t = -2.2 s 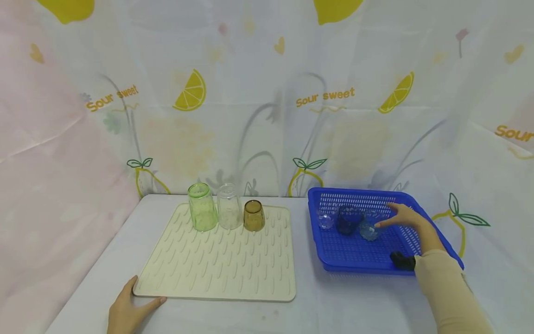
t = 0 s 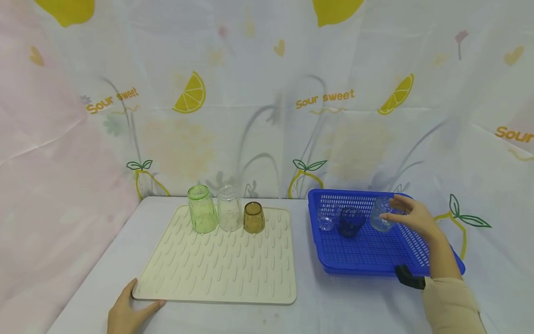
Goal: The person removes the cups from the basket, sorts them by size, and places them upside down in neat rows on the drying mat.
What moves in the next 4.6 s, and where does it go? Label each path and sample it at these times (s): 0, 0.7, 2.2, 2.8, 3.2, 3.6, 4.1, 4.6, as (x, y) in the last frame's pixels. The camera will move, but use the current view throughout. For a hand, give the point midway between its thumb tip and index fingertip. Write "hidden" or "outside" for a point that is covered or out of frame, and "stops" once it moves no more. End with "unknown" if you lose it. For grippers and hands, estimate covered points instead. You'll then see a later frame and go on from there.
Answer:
short pale green glass: (383, 214) (375, 217) (331, 241) (309, 247) (299, 251) (290, 252) (283, 253) (282, 250)
right hand: (386, 206) (377, 209) (330, 235) (305, 243) (296, 246) (285, 249) (281, 248) (279, 256)

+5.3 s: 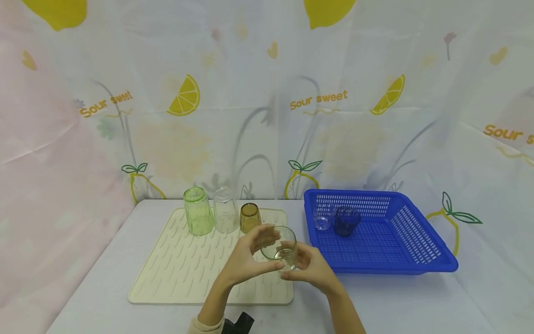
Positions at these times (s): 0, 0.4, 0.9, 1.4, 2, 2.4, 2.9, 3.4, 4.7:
short pale green glass: (280, 248) (288, 249) (289, 251) (287, 250) (280, 249) (274, 246) (260, 244) (242, 239) (196, 241)
left hand: (275, 245) (271, 247) (277, 258) (278, 259) (267, 260) (236, 267) (172, 276) (141, 288) (138, 296)
right hand: (276, 261) (288, 254) (295, 245) (283, 242) (277, 241) (268, 238) (253, 234) (234, 230) (185, 233)

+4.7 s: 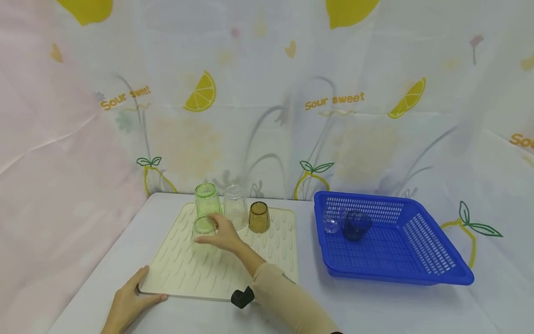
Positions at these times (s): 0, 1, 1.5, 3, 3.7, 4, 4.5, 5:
short pale green glass: (205, 236) (190, 239) stops
short amber glass: (259, 217) (259, 217) (259, 217) (259, 217) (258, 218) (258, 217) (257, 213) (243, 219)
right hand: (195, 227) (183, 235) (196, 230) (254, 205) (252, 212) (251, 210) (251, 206) (238, 212)

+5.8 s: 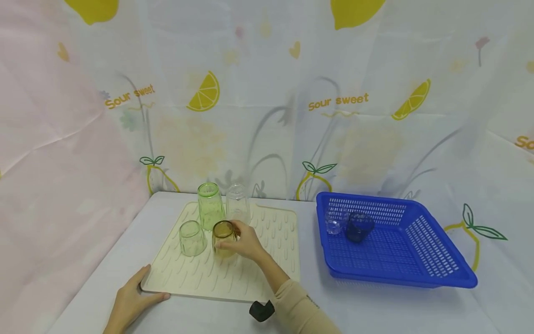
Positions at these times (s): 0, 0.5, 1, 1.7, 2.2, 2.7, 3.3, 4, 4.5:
right hand: (215, 235) (211, 239) (208, 237) (216, 235) (218, 239) (212, 239) (213, 241) (231, 245) (242, 252)

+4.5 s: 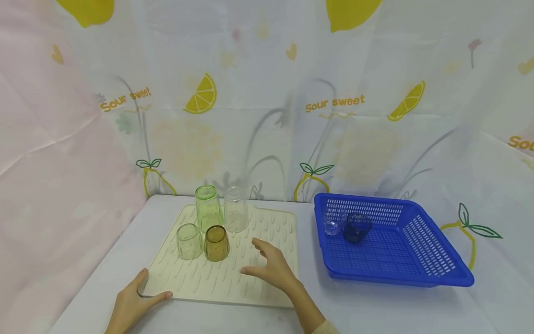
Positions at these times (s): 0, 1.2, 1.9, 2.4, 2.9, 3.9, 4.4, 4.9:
short smoky gray glass: (357, 229) (357, 229) (357, 229) (357, 229) (357, 229) (357, 228) (357, 228) (361, 215)
right hand: (241, 254) (363, 235) (378, 218) (365, 221) (369, 211) (354, 225) (354, 226) (359, 208)

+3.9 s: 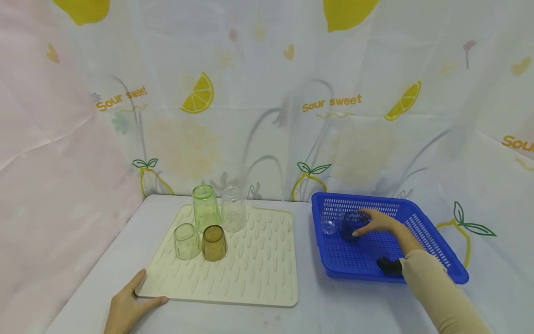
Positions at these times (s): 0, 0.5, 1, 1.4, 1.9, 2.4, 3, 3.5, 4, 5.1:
short smoky gray glass: (354, 227) (354, 227) (358, 214) (356, 202) (351, 204) (338, 208) (318, 216) (298, 220) (290, 224) (291, 224)
left hand: (148, 287) (148, 287) (148, 288) (148, 287) (148, 282) (171, 257) (232, 239) (270, 228) (283, 226) (287, 219)
right hand: (352, 224) (351, 225) (356, 207) (357, 196) (347, 200) (334, 204) (311, 212) (293, 218) (286, 220) (276, 240)

